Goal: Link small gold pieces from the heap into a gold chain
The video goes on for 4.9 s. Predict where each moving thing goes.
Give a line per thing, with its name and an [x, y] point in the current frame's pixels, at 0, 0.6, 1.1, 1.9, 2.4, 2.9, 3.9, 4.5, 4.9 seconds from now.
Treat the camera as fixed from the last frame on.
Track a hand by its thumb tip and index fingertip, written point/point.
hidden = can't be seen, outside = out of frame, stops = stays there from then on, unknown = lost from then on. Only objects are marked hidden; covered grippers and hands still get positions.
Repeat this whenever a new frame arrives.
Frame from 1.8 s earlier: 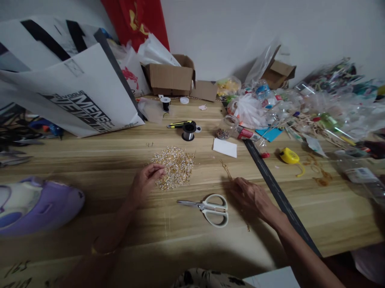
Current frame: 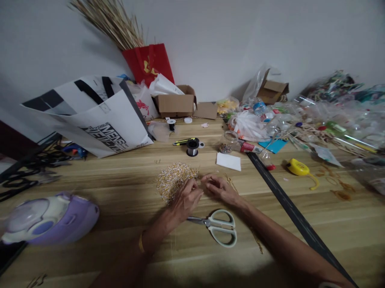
left hand: [201, 194]/[205, 195] [198, 188]/[201, 188] [194, 182]/[194, 186] [200, 188]/[199, 192] [200, 189]/[199, 193] [199, 189]/[199, 193] [184, 193]/[185, 196] [184, 204]/[183, 207] [178, 202]/[177, 206]
right hand: [207, 185]/[202, 184] [205, 188]/[205, 191] [207, 183]/[206, 187] [203, 190]/[203, 192] [203, 191]/[203, 192] [205, 191]/[202, 193] [205, 191]/[203, 194] [196, 192]/[197, 195] [196, 193]/[196, 195]

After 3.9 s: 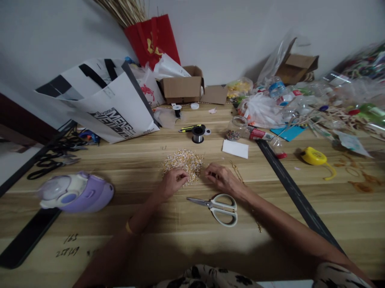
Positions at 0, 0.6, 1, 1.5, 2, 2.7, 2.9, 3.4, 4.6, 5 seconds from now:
left hand: [188, 177]/[189, 180] [188, 187]/[187, 190] [182, 186]/[182, 188] [185, 182]/[185, 185] [189, 188]/[185, 189] [185, 186]/[182, 191] [183, 182]/[181, 187] [187, 188]/[184, 191] [188, 183]/[187, 187] [188, 183]/[186, 187]
right hand: [208, 176]/[206, 179] [200, 177]/[200, 180] stops

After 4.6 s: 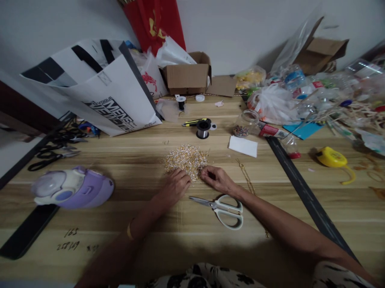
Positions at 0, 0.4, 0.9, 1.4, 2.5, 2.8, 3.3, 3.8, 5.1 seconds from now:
left hand: [191, 182]/[189, 186] [190, 182]/[189, 186] [185, 173]/[186, 175] [185, 174]/[186, 175] [187, 171]/[185, 173] [173, 163]/[172, 165] [145, 159]/[147, 157] [145, 161]/[147, 163] [191, 175]/[191, 177]

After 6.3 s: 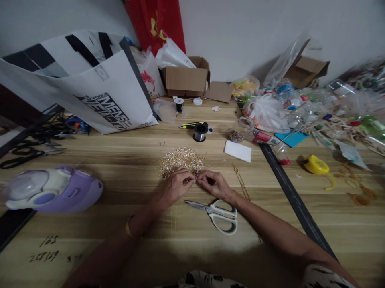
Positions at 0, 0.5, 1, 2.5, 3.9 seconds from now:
left hand: [195, 179]/[194, 184] [193, 178]/[194, 183] [187, 167]/[187, 169] [199, 155]/[200, 156] [188, 170]/[188, 170]
right hand: [198, 182]/[199, 183] [198, 181]/[198, 183] [211, 166]/[210, 168] [221, 157]/[221, 158] [206, 173]/[204, 176]

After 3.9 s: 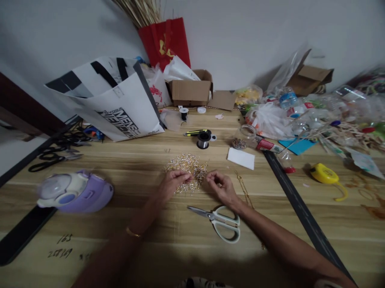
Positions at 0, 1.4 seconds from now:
left hand: [191, 176]/[191, 176] [194, 186]/[194, 186]
right hand: [208, 179]/[206, 182] [199, 189]/[198, 191]

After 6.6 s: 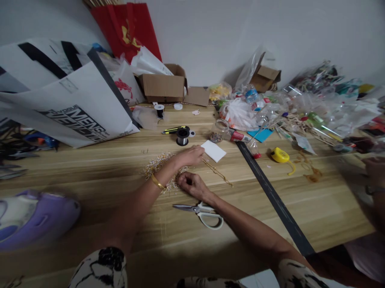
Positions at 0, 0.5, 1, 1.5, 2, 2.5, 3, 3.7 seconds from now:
left hand: [201, 156]/[203, 158] [189, 162]/[189, 164] [181, 164]/[183, 168] [176, 173]/[175, 173] [174, 178]/[174, 176] [174, 178]/[173, 178] stops
right hand: [181, 183]/[180, 185] [181, 184]/[180, 185] [182, 181]/[183, 183] [182, 171]/[182, 174] [178, 179]/[179, 180] stops

